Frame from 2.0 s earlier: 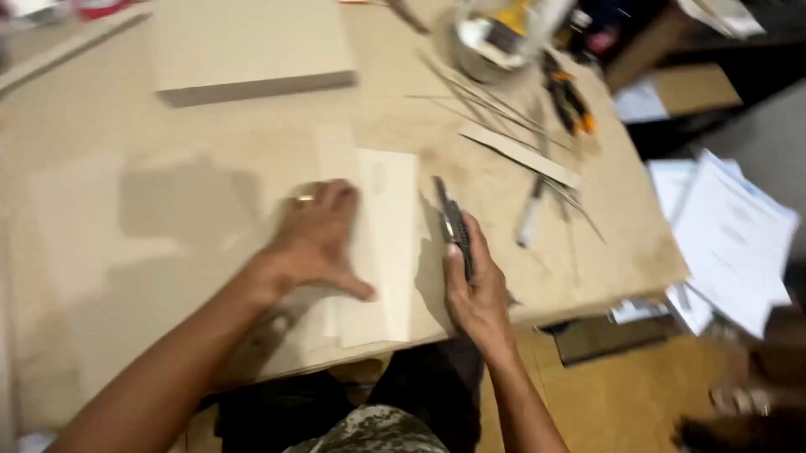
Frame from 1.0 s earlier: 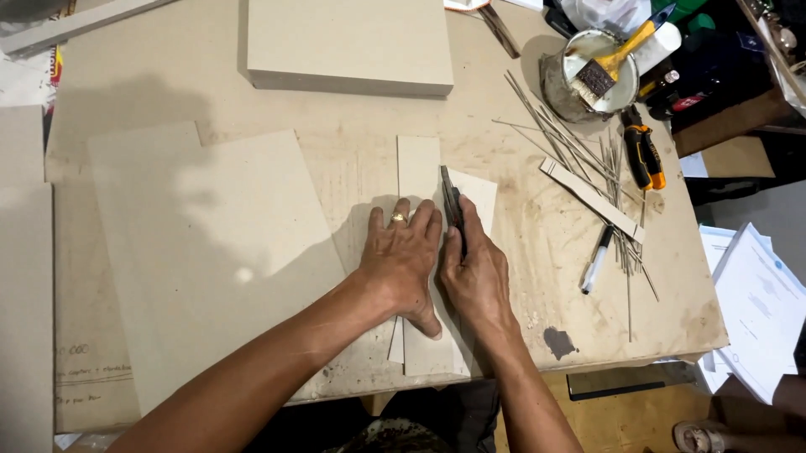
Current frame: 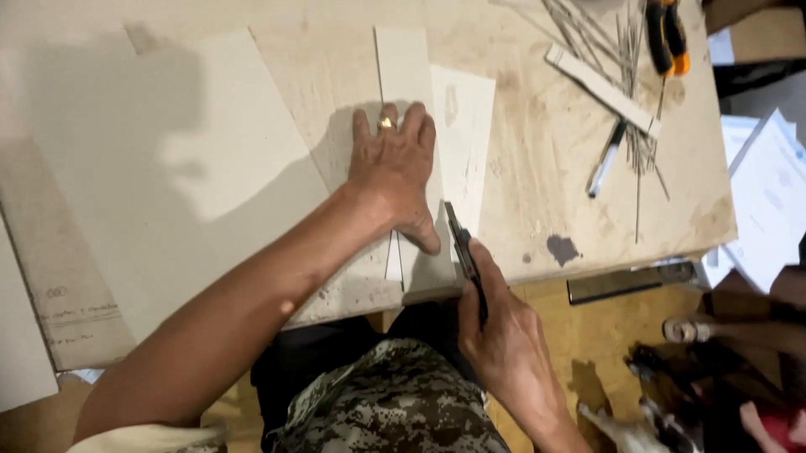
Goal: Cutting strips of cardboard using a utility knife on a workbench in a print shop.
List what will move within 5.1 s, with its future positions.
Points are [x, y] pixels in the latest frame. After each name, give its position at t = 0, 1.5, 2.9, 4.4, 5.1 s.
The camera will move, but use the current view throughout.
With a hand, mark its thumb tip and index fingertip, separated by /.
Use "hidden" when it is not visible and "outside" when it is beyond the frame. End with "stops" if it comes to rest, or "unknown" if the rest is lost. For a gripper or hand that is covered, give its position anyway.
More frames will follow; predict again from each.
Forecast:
black utility knife: [465, 255] [451, 120] [472, 316] [446, 117] [458, 174]
left hand: [437, 256]/[430, 123] [432, 257]/[419, 130] [434, 260]/[420, 135] [432, 254]/[424, 135] [422, 249]/[423, 136]
right hand: [464, 291]/[475, 240] [453, 154]/[460, 110] [470, 355]/[479, 295] [450, 145]/[455, 105] [467, 203]/[464, 158]

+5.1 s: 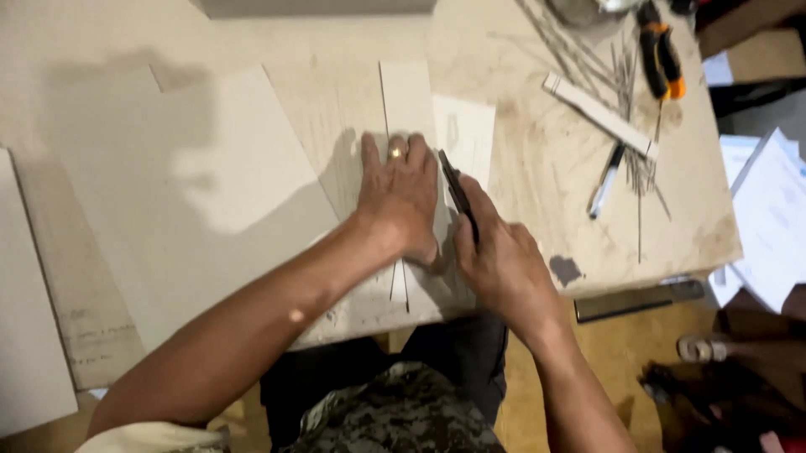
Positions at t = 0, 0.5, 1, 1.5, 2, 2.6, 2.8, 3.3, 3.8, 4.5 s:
black utility knife: [457, 195] [483, 360] [486, 365] [517, 256] [464, 139] [465, 183] [475, 278] [482, 381] [481, 386] [508, 312]
left hand: [424, 267]/[424, 158] [440, 278]/[425, 161] [439, 278]/[423, 160] [439, 279]/[425, 161] [435, 278]/[424, 165] [440, 281]/[424, 162] [441, 279]/[425, 162] [442, 282]/[427, 159] [440, 280]/[427, 162] [435, 276]/[425, 162]
right hand: [467, 223]/[463, 179] [477, 393]/[485, 331] [476, 410]/[484, 349] [489, 276]/[502, 227] [454, 173]/[457, 131] [459, 196]/[452, 153] [472, 294]/[469, 245] [471, 401]/[482, 337] [470, 403]/[483, 344] [459, 288]/[508, 244]

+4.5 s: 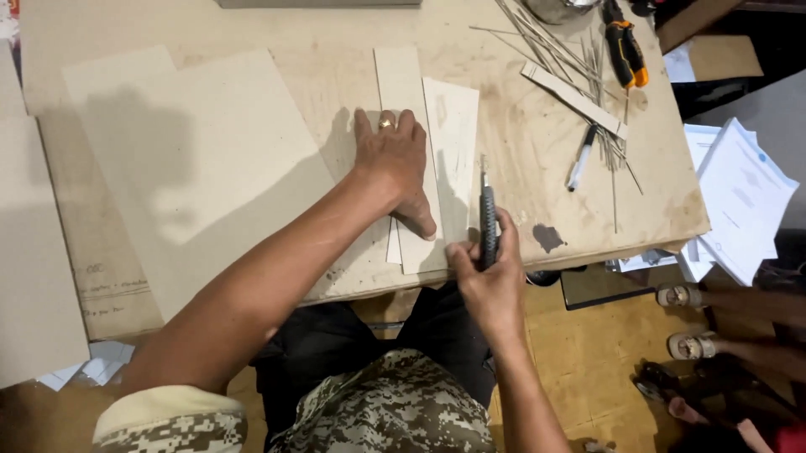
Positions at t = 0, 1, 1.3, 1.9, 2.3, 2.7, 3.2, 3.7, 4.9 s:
black utility knife: [487, 219] [520, 218] [512, 224] [531, 155] [538, 163] stops
wide cardboard strip: [411, 160] [411, 161] [411, 161] [411, 161] [415, 158] [420, 151] [378, 170] [397, 177] [410, 182]
thin cardboard strip: hidden [457, 151] [477, 97] outside stops
small marked cardboard gauge strip: [574, 99] [574, 99] [574, 99] [574, 99] [574, 99] [573, 94] [534, 205] [465, 211] [485, 209]
left hand: [426, 235]/[415, 134] [447, 232]/[445, 191] [422, 195]/[426, 182] [399, 104]/[363, 41] [442, 216]/[391, 138] [431, 190]/[381, 131] [364, 191]/[380, 177] [386, 197]/[411, 179] [399, 196]/[423, 180]
right hand: [449, 250]/[493, 208] [458, 245]/[480, 243] [475, 229]/[482, 227] [511, 184]/[533, 154] [555, 101]/[559, 86] [555, 86]/[556, 73] [520, 162]/[516, 159] [439, 232]/[467, 187] [453, 224]/[465, 191]

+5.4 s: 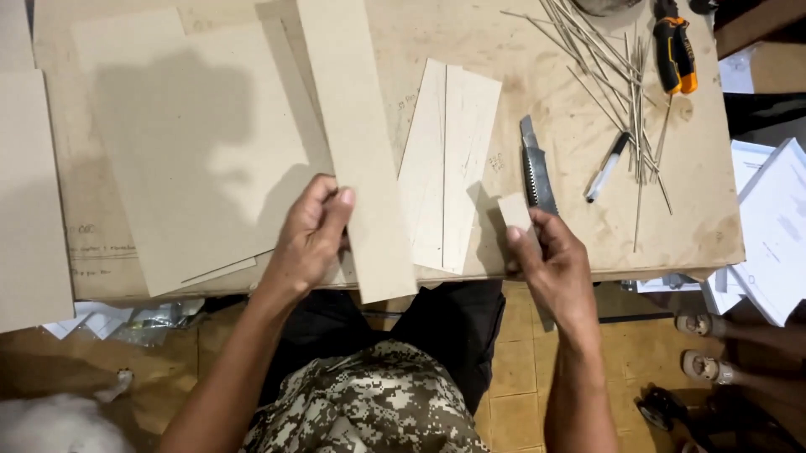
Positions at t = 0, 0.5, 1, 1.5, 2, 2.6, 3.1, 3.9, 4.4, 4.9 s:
wide cardboard strip: [359, 138] [373, 191] [380, 180] [382, 176] [412, 159] [427, 147] stops
small marked cardboard gauge strip: [529, 255] [543, 260] [547, 241] [520, 250] [525, 250] stops
left hand: [338, 195]/[350, 197] [354, 250]/[348, 207] [350, 251]/[350, 209] [358, 243]/[354, 200] [383, 211]/[380, 168] [408, 183]/[402, 144] [415, 205]/[413, 154] [438, 267]/[436, 245] stops
right hand: [516, 230]/[515, 211] [503, 245]/[502, 218] [511, 239]/[515, 211] [482, 259]/[476, 235] stops

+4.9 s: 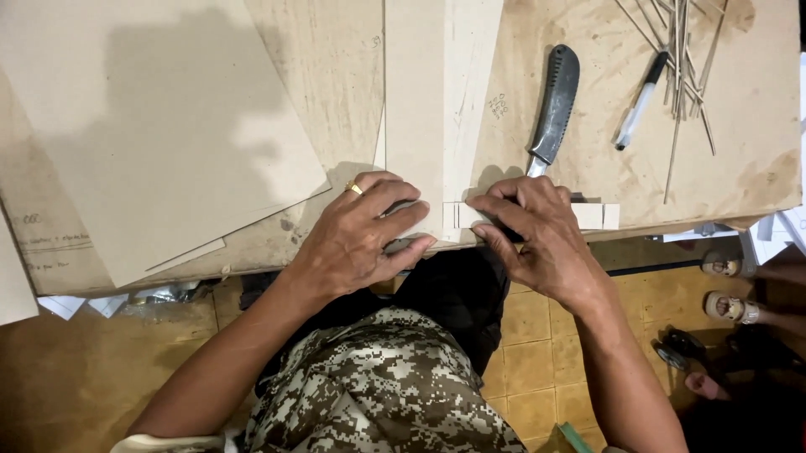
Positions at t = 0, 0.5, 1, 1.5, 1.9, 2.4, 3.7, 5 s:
small marked cardboard gauge strip: [530, 215] [530, 215] [530, 215] [531, 215] [531, 215] [533, 216] [531, 15] [529, 12]
left hand: [429, 237]/[428, 213] [430, 237]/[425, 216] [429, 237]/[422, 218] [430, 237]/[425, 218] [429, 236]/[427, 218] [428, 206]/[426, 202] [424, 222]/[443, 133] [424, 223]/[445, 125]
right hand: [478, 229]/[471, 204] [476, 230]/[470, 205] [476, 229]/[470, 207] [477, 228]/[469, 206] [477, 228]/[469, 206] [480, 229]/[469, 209] [477, 36]/[469, 6] [475, 36]/[463, 3]

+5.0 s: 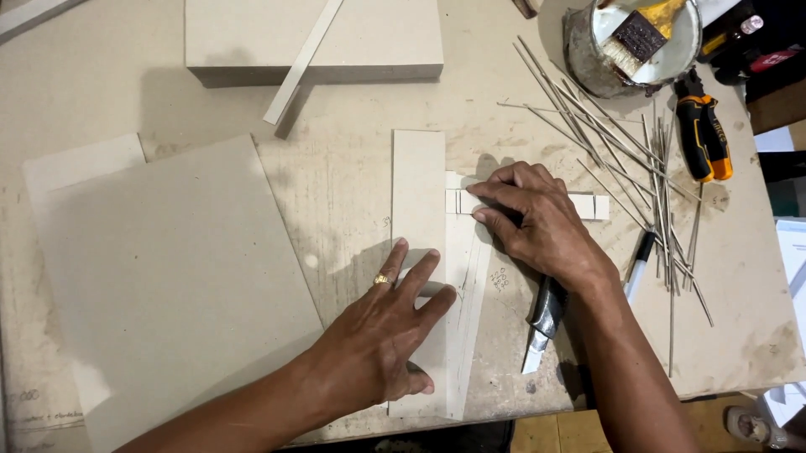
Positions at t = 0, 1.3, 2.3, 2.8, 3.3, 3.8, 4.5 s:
small marked cardboard gauge strip: [526, 204] [620, 316] [538, 395] stops
right hand: [478, 218]/[466, 189] [571, 308]/[570, 279] [481, 404]/[472, 375] stops

